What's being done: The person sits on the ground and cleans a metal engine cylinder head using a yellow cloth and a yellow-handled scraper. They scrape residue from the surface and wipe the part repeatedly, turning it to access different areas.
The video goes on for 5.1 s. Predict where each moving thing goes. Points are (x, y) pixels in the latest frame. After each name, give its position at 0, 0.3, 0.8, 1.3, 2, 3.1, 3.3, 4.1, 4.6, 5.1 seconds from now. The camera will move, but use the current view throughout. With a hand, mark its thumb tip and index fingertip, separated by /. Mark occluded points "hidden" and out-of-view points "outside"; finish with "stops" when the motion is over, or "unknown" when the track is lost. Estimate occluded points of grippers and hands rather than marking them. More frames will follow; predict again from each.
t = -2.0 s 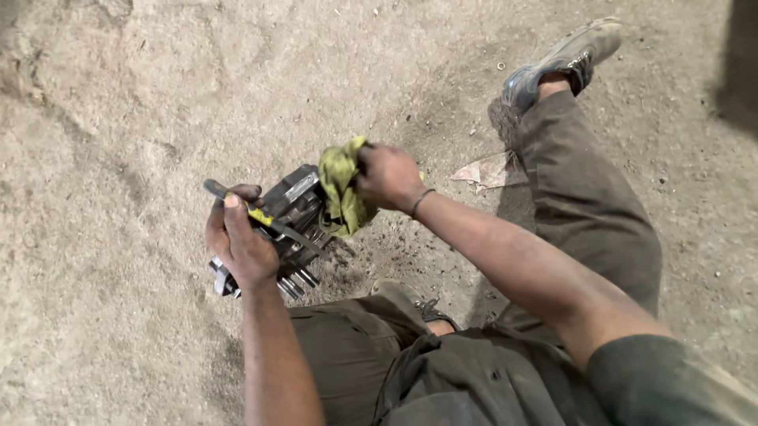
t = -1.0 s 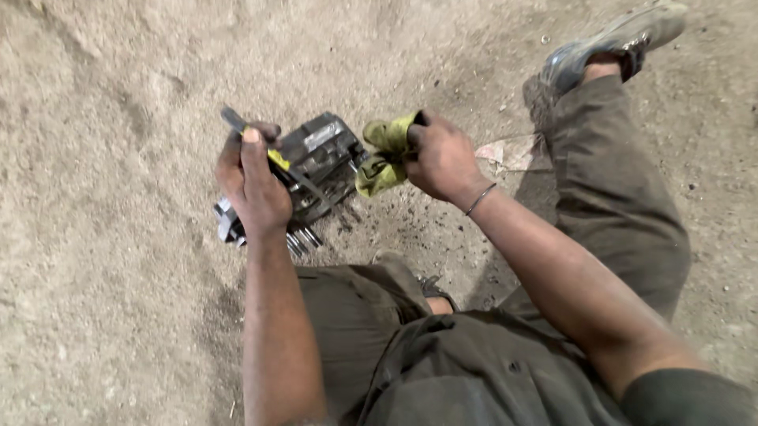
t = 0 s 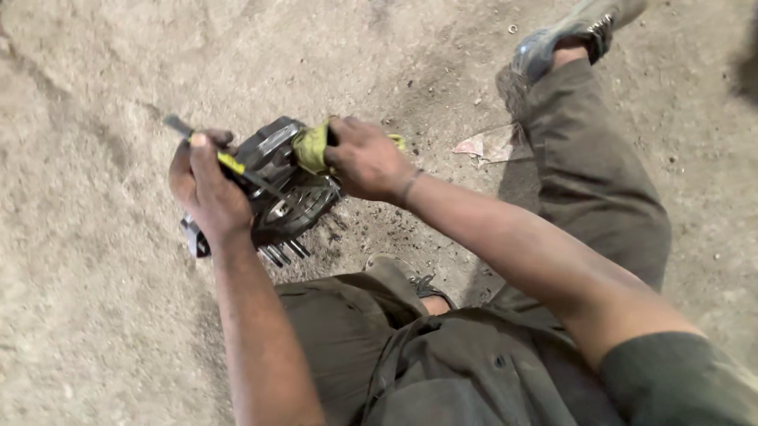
metal engine cylinder head: (270, 192) (273, 191) (272, 191) (284, 201) (355, 186) (366, 184) (366, 184) (369, 185) (388, 191) (378, 189)
yellow cloth: (315, 149) (332, 116) (314, 138) (358, 225) (378, 217) (595, 318) (592, 306) (600, 251) stops
yellow-handled scraper: (232, 164) (230, 168) (233, 169) (271, 174) (299, 169) (313, 157) (314, 156) (318, 154) (350, 160) (450, 223)
left hand: (195, 139)/(222, 141) (195, 141)/(220, 143) (199, 143)/(225, 145) (248, 146)/(254, 152) (293, 134)/(304, 145) (281, 128)/(304, 139) (281, 132)/(304, 142) (285, 134)/(305, 139) (336, 149)/(334, 145) (354, 164)/(310, 141)
right hand: (334, 158)/(326, 157) (342, 135)/(340, 129) (326, 157)/(330, 144) (344, 188)/(351, 194) (371, 170)/(385, 196) (567, 298)/(585, 293) (558, 267)/(569, 257) (467, 225)/(466, 208) (376, 175)/(368, 153) (455, 215)/(439, 210)

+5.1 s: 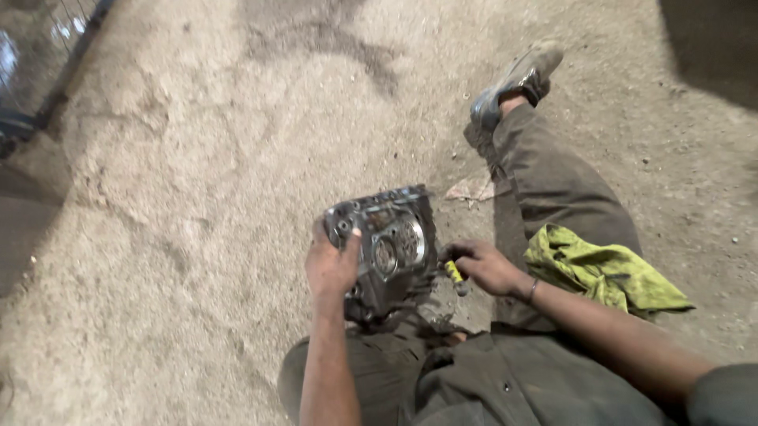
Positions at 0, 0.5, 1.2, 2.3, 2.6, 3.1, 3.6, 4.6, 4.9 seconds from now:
metal engine cylinder head: (383, 251) (385, 270) stops
yellow-handled scraper: (452, 271) (424, 254) (414, 253) (400, 268) (411, 257) (411, 250) (411, 247) (405, 267) (406, 271)
left hand: (357, 234)/(319, 221) (354, 272)/(320, 269) (356, 278)/(321, 274) stops
right hand: (455, 263)/(441, 260) (430, 259)/(416, 239) (414, 254)/(412, 249) (400, 276)/(387, 258) (413, 258)/(408, 242) (417, 253)/(410, 238) (412, 246)/(412, 238) (405, 264)/(400, 252) (404, 273)/(395, 264)

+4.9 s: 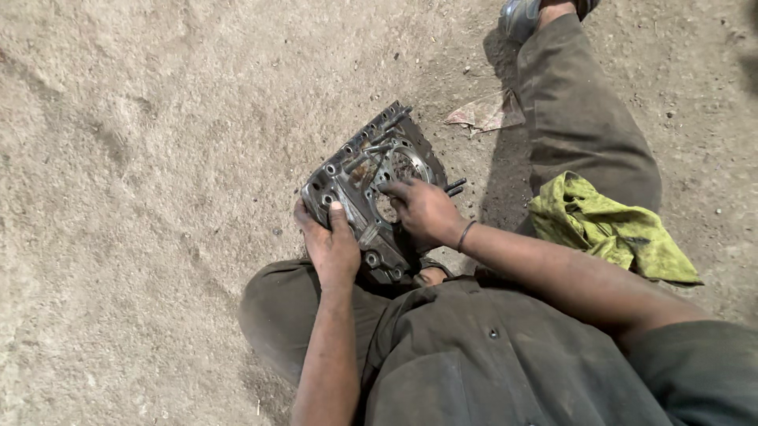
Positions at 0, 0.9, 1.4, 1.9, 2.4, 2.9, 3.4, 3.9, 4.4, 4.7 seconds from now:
yellow-handled scraper: (396, 199) (397, 182) (394, 193) (395, 173) (394, 185) (391, 195) (392, 219) (381, 203) (392, 221) (374, 194)
right hand: (395, 201)/(384, 189) (403, 189)/(394, 180) (396, 188)/(387, 184) (398, 176)/(389, 165) (396, 178)/(388, 168) (392, 204)/(378, 193) (388, 219)/(374, 203) (383, 212)/(373, 203) (387, 224)/(373, 209) (383, 208)/(363, 195)

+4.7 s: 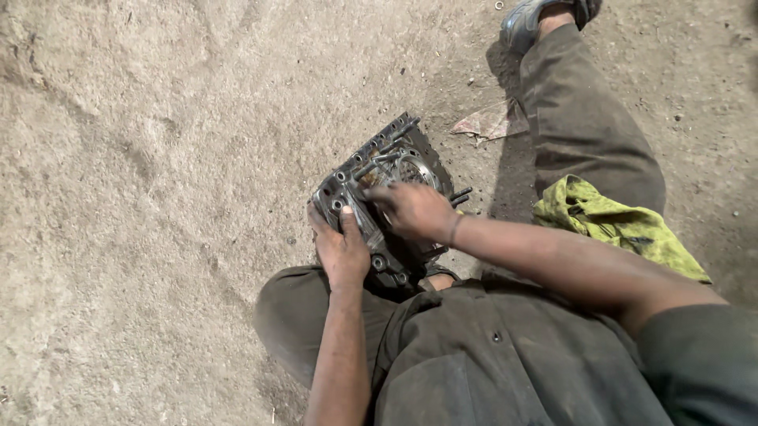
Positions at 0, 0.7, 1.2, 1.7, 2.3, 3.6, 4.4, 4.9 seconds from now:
yellow-handled scraper: (381, 199) (403, 204) (409, 208) (423, 229) (407, 209) (413, 220) (398, 230) (395, 220)
right hand: (390, 212)/(371, 199) (388, 212)/(375, 199) (397, 216)/(373, 205) (396, 231)/(377, 217) (385, 211)/(373, 198) (385, 218)/(372, 205) (391, 229)/(381, 217) (398, 232)/(382, 218)

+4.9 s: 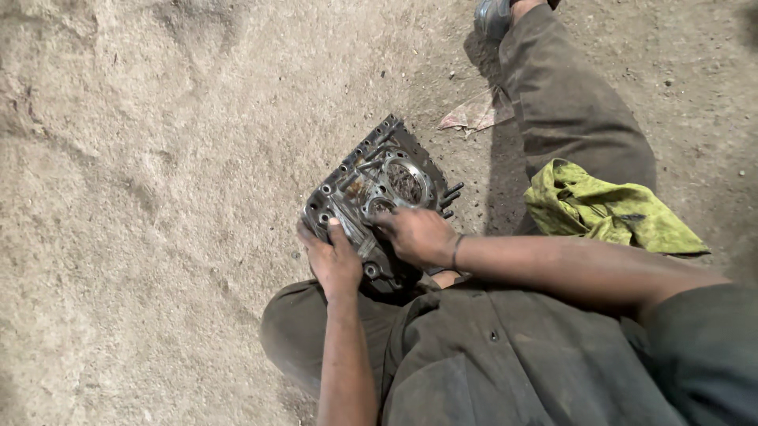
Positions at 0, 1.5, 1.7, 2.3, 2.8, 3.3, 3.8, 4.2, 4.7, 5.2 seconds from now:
yellow-handled scraper: (388, 224) (384, 217) (389, 230) (384, 215) (384, 213) (383, 214) (385, 205) (385, 203) (386, 208) (385, 223)
right hand: (393, 236)/(376, 223) (391, 226)/(376, 217) (391, 230)/(375, 217) (401, 228)/(375, 215) (384, 217)/(374, 213) (403, 218)/(377, 210) (387, 223)/(376, 205) (388, 213)/(376, 202) (396, 214)/(372, 201) (387, 219)/(372, 209)

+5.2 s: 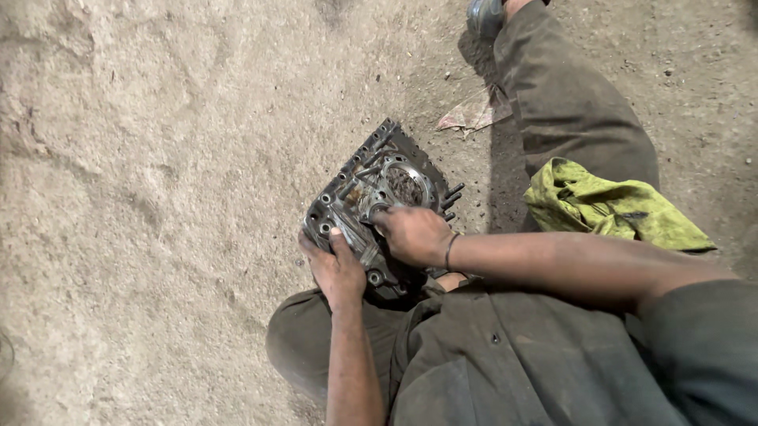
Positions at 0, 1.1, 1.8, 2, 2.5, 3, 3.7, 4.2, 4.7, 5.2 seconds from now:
yellow-handled scraper: (384, 224) (400, 204) (403, 216) (401, 211) (411, 221) (403, 206) (403, 215) (402, 209) (409, 221) (400, 205)

